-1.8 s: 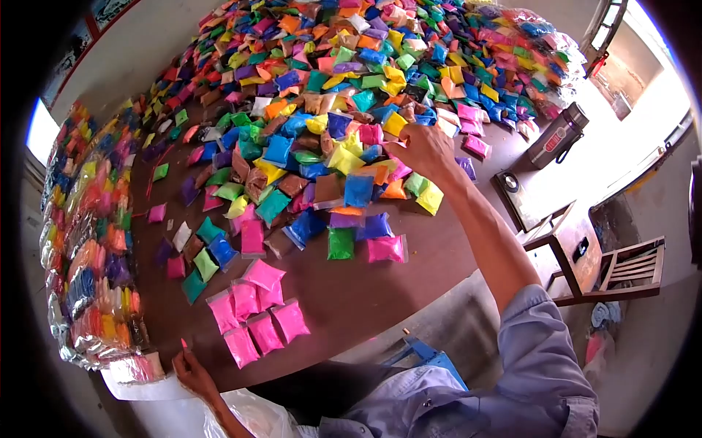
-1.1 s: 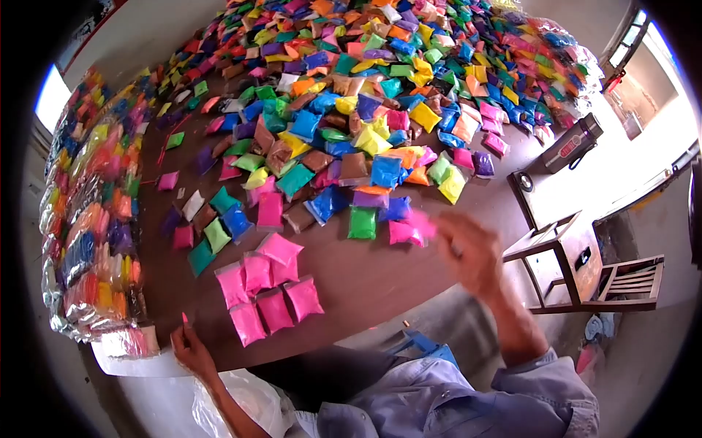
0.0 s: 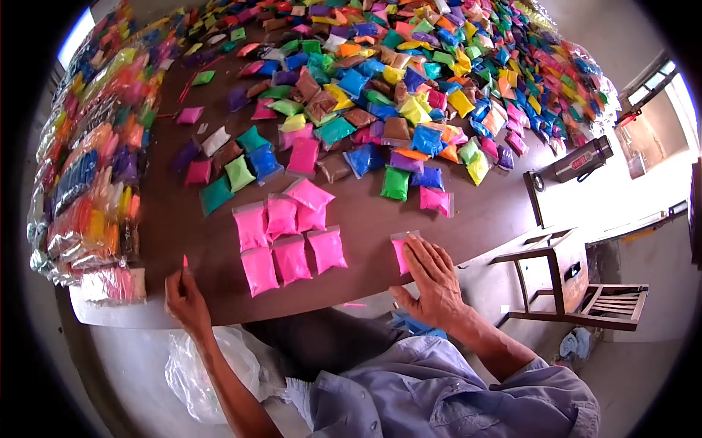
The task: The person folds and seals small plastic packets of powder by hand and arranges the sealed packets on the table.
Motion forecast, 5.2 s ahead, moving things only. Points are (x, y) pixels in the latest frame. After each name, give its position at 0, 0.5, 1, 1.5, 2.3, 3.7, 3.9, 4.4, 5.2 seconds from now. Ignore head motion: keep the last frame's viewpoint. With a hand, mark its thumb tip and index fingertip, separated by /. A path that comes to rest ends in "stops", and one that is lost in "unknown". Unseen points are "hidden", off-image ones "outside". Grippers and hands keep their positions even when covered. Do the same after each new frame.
pink powder packet: (405, 252) (408, 249) (408, 246) (408, 248) (411, 251) (373, 304) (374, 304) (374, 308) (366, 291)
pink plastic modelling knife: (185, 266) (185, 265) (186, 265) (185, 265) (189, 265) (194, 279) stops
left hand: (182, 271)/(183, 273) (183, 270)/(183, 272) (182, 272)/(183, 274) (183, 272)/(182, 273) (189, 272)/(187, 271) (369, 311)/(371, 308) (372, 308)/(365, 307) (364, 298)/(360, 303) (371, 305)/(363, 307)
right hand: (395, 288)/(406, 247) (403, 295)/(410, 255) (399, 293)/(409, 252) (402, 284)/(413, 241) (414, 275)/(423, 245) (383, 296)/(366, 298) (381, 296)/(372, 301) (379, 297)/(366, 294) (375, 277)/(368, 294)

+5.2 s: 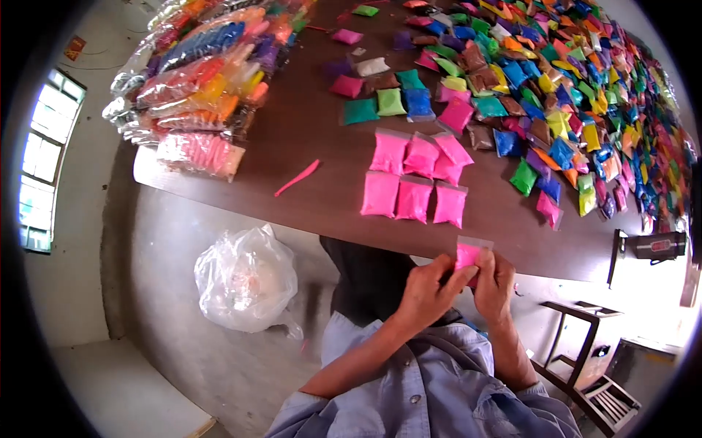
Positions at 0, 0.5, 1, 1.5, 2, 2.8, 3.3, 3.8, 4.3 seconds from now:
pink powder packet: (471, 257) (461, 259) (448, 272) (448, 276) (488, 255) (498, 187) (505, 180) stops
left hand: (469, 272)/(458, 271) (460, 275)/(449, 272) (445, 277)/(438, 280) (440, 272)/(440, 267) (492, 257)/(487, 252) (497, 191)/(487, 192) (512, 196)/(502, 197) (501, 182)/(489, 194) (506, 179)/(491, 187)
right hand: (488, 247)/(470, 261) (476, 257)/(457, 267) (457, 268)/(449, 271) (459, 272)/(453, 270) (504, 250)/(497, 256) (518, 177)/(505, 190) (521, 180)/(503, 190) (526, 177)/(509, 186) (522, 183)/(509, 189)

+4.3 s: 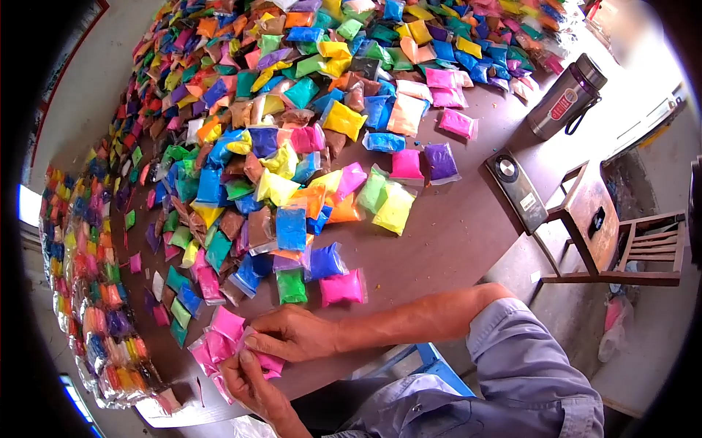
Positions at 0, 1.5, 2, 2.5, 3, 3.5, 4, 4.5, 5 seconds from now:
pink powder packet: (248, 342) (258, 339) (262, 341) (261, 340) (254, 351) (264, 358) (270, 367) (267, 364) (261, 361)
left hand: (240, 356)/(247, 357) (254, 357)/(271, 357) (260, 353)/(276, 357) (253, 353)/(277, 355) (256, 359)/(264, 360) (258, 364)/(255, 360) (256, 365)/(255, 362) (256, 363)/(257, 360) (262, 363)/(267, 372)
right hand: (255, 343)/(262, 343) (250, 325)/(261, 344) (251, 329)/(258, 338) (253, 330)/(261, 335) (253, 347)/(244, 346) (261, 355)/(260, 350) (260, 355)/(267, 352) (258, 350)/(265, 351) (258, 353)/(259, 355)

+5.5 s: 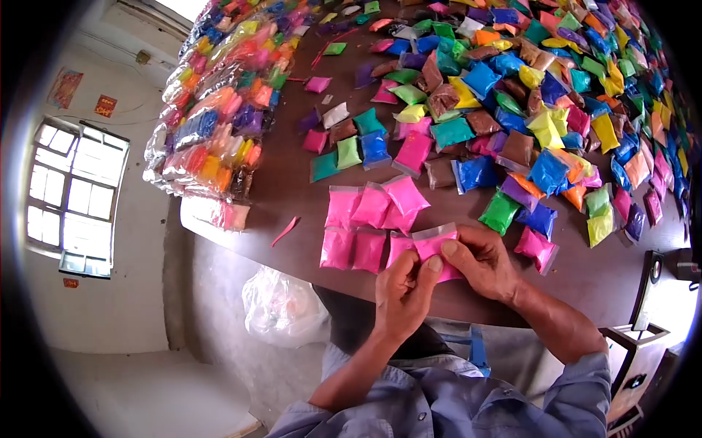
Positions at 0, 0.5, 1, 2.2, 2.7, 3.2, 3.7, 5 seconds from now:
pink powder packet: (438, 251) (437, 247) (434, 254) (433, 263) (446, 261) (455, 291) (448, 303) (430, 315)
left hand: (438, 259)/(430, 272) (442, 262)/(437, 266) (437, 260)/(427, 272) (438, 258)/(436, 262) (441, 274)/(438, 268) (433, 313)/(429, 314) (410, 327)/(417, 327) (394, 319)/(399, 318)
right hand: (444, 247)/(434, 250) (446, 244)/(434, 245) (442, 249)/(434, 245) (443, 251)/(440, 249) (443, 252)/(442, 254) (450, 286)/(447, 285) (442, 304)/(439, 302) (423, 314)/(424, 309)

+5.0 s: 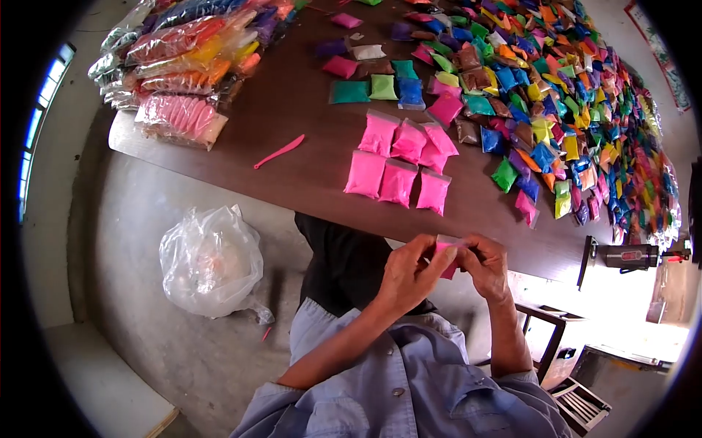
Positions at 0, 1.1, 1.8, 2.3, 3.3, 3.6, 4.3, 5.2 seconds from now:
pink powder packet: (448, 256) (474, 227) (474, 227) (473, 225) (479, 244) stops
pink plastic modelling knife: (281, 151) (287, 148) (280, 152) (357, 194) (482, 226) (490, 243) (491, 232) hidden
left hand: (448, 249)/(444, 251) (278, 154)/(268, 147) (273, 160)/(266, 157) (352, 199)/(346, 179) (478, 228)/(479, 227) (486, 242)/(485, 240) (490, 230)/(485, 228) (473, 241)/(474, 239)
right hand: (459, 249)/(455, 246) (531, 241)/(541, 211) (533, 266)/(539, 242) (479, 250)/(483, 235) (484, 270)/(490, 257) stops

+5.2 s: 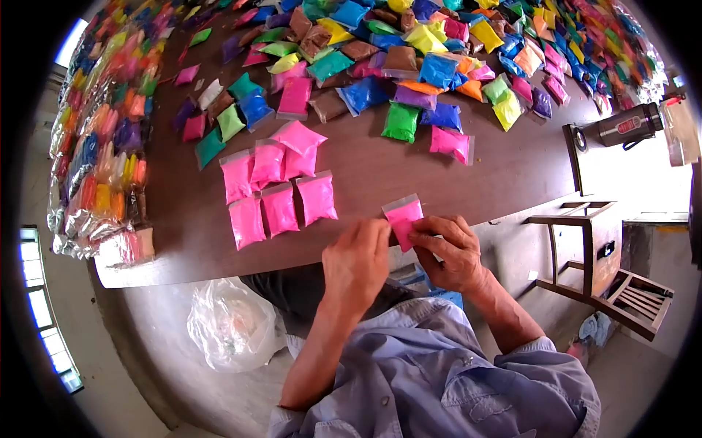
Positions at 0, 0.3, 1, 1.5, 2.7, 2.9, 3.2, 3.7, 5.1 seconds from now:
pink powder packet: (405, 221) (405, 221) (421, 220) (418, 212) (423, 208) (420, 210) (423, 207) (419, 212) (422, 215)
pink plastic modelling knife: hidden hidden (382, 227) hidden (430, 204) (410, 185) (430, 205) hidden hidden
left hand: (384, 229)/(382, 227) (386, 230)/(382, 230) (371, 241)/(367, 238) (400, 234)/(400, 231) (418, 214)/(413, 216) (399, 193)/(396, 196) (418, 215)/(415, 217) (405, 229)/(400, 230) (394, 235)/(392, 233)
right hand: (422, 244)/(415, 235) (423, 245)/(415, 235) (430, 236)/(439, 220) (437, 226)/(439, 211) (432, 226)/(435, 215) (433, 225)/(436, 214) (432, 225)/(435, 215) (430, 226)/(435, 212) (431, 223)/(430, 205)

